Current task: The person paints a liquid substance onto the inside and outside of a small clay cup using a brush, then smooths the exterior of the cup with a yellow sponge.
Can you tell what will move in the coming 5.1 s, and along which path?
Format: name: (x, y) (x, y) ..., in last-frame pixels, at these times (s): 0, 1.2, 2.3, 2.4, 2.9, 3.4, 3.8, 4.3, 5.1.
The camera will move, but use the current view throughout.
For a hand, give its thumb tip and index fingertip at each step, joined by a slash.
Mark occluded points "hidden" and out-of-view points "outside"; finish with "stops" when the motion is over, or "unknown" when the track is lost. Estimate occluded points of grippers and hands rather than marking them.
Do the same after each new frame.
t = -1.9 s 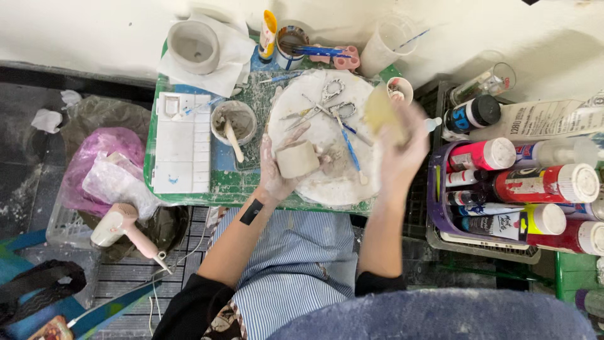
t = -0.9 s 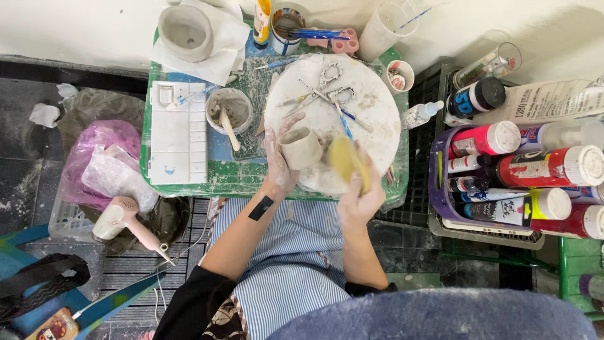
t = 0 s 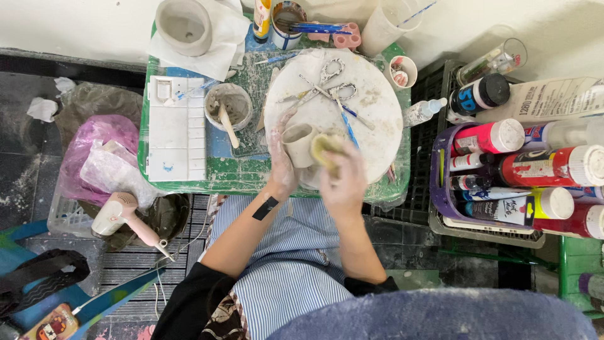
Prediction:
small grey clay cup: (302, 145) (306, 141) (313, 135) (314, 135) (315, 138) (313, 140) (306, 145) (296, 138) (307, 157)
round yellow sponge: (326, 151) (325, 148) (331, 153) (320, 155) (359, 137) (348, 154) (335, 159) (309, 170) (321, 177)
left hand: (273, 130)/(292, 112) (296, 144)/(286, 111) (329, 154)/(277, 102) (328, 148)/(279, 101) (335, 159)/(283, 104) (318, 169)/(269, 109) (315, 173)/(284, 114) (303, 163)/(265, 118) (317, 187)/(292, 122)
right hand: (326, 165)/(329, 155) (327, 150)/(328, 141) (338, 164)/(333, 158) (322, 171)/(319, 167) (361, 142)/(364, 128) (349, 153)/(357, 138) (337, 158)/(340, 143) (310, 180)/(307, 166) (334, 185)/(324, 177)

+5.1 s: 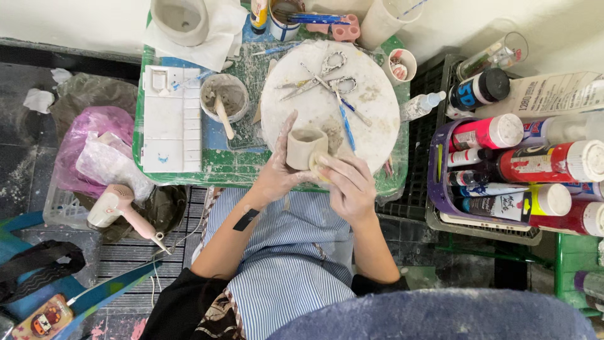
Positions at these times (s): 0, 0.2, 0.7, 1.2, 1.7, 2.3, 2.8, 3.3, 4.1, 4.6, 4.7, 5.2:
small grey clay cup: (307, 148) (305, 147) (303, 146) (289, 137) stops
round yellow sponge: (321, 167) (332, 168) (356, 159) (390, 120) (378, 120) stops
left hand: (317, 178)/(292, 113) (314, 178)/(295, 116) (318, 181)/(289, 111) (311, 161)/(266, 105) (309, 159)/(264, 109) (308, 159)/(262, 106) (309, 163)/(268, 106) stops
right hand: (334, 176)/(324, 168) (347, 175)/(335, 165) (361, 162)/(356, 148) (407, 106)/(412, 97) (337, 133)/(342, 125) (343, 135)/(348, 130) (313, 152)/(313, 142) (312, 152)/(314, 141) (303, 160)/(307, 143) (314, 154)/(317, 141) (310, 154)/(314, 136) (310, 151)/(304, 140)

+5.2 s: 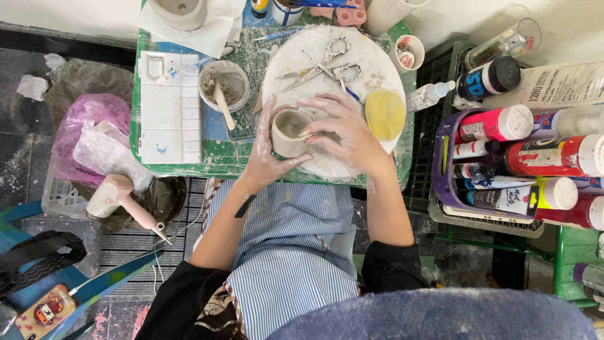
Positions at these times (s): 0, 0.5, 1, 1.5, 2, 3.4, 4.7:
right hand: (312, 144)/(306, 133) (311, 147)/(306, 122) (308, 143)/(319, 138) (312, 145)/(310, 132) (329, 140)/(334, 120) (316, 153)/(318, 135) (378, 129)/(403, 104)

